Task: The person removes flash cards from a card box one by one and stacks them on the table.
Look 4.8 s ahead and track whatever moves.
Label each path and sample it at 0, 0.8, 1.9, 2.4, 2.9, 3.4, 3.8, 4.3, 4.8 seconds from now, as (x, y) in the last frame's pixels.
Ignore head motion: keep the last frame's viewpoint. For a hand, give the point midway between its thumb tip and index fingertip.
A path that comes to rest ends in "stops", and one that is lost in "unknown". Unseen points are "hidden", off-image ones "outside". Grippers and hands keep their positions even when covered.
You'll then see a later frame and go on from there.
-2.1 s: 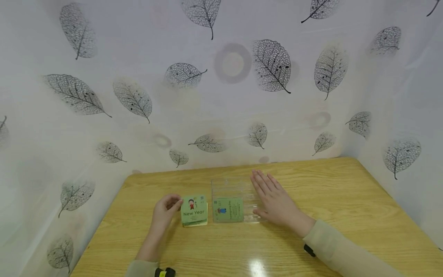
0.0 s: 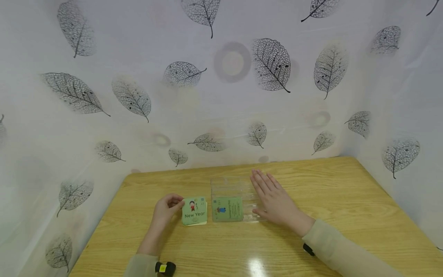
left hand: (182, 202) (182, 202) (181, 200) (182, 199) (183, 198) (186, 198) (189, 198) (193, 199) (198, 201)

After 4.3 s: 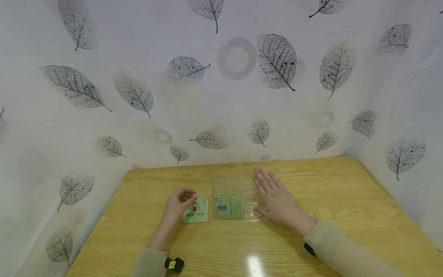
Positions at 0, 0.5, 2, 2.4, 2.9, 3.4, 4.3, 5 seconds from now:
left hand: (195, 197) (199, 198) (210, 201) (213, 202) (213, 202) (215, 202) (214, 200) (213, 198)

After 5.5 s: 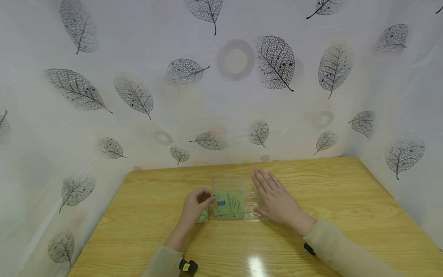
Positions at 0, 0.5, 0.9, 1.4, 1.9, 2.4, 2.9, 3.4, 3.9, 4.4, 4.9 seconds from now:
green flash card with blue picture: (226, 203) (226, 202) (226, 201) (224, 200) (222, 199) (220, 199) (218, 199) (213, 200) (209, 200) (205, 200) (202, 200)
left hand: (214, 198) (214, 197) (214, 196) (213, 195) (211, 193) (208, 193) (207, 193) (203, 193) (199, 193) (195, 193) (192, 194)

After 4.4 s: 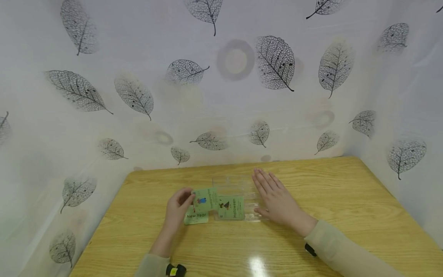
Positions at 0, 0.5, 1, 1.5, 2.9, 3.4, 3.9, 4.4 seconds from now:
green flash card with blue picture: (206, 200) (203, 201) (198, 203) (196, 206) (196, 209) (196, 209) (196, 209) (198, 212)
left hand: (195, 194) (192, 195) (189, 196) (186, 198) stops

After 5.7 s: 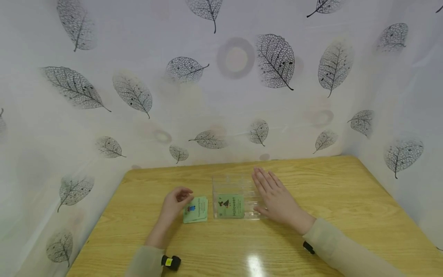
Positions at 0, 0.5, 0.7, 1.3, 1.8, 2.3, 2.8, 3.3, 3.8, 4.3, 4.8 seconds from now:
left hand: (191, 196) (196, 197) (198, 197) (203, 198) (207, 200) (211, 200) (214, 200) stops

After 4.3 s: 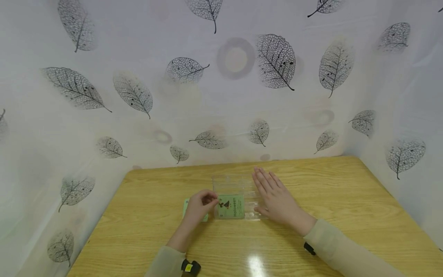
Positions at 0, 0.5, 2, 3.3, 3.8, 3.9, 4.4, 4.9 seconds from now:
green Halloween flash card: (231, 206) (231, 206) (227, 204) (222, 198) (218, 198) (217, 198) (212, 196) (208, 196)
left hand: (218, 200) (217, 200) (215, 196) (210, 191) (206, 190) (205, 190) (201, 189) (196, 188)

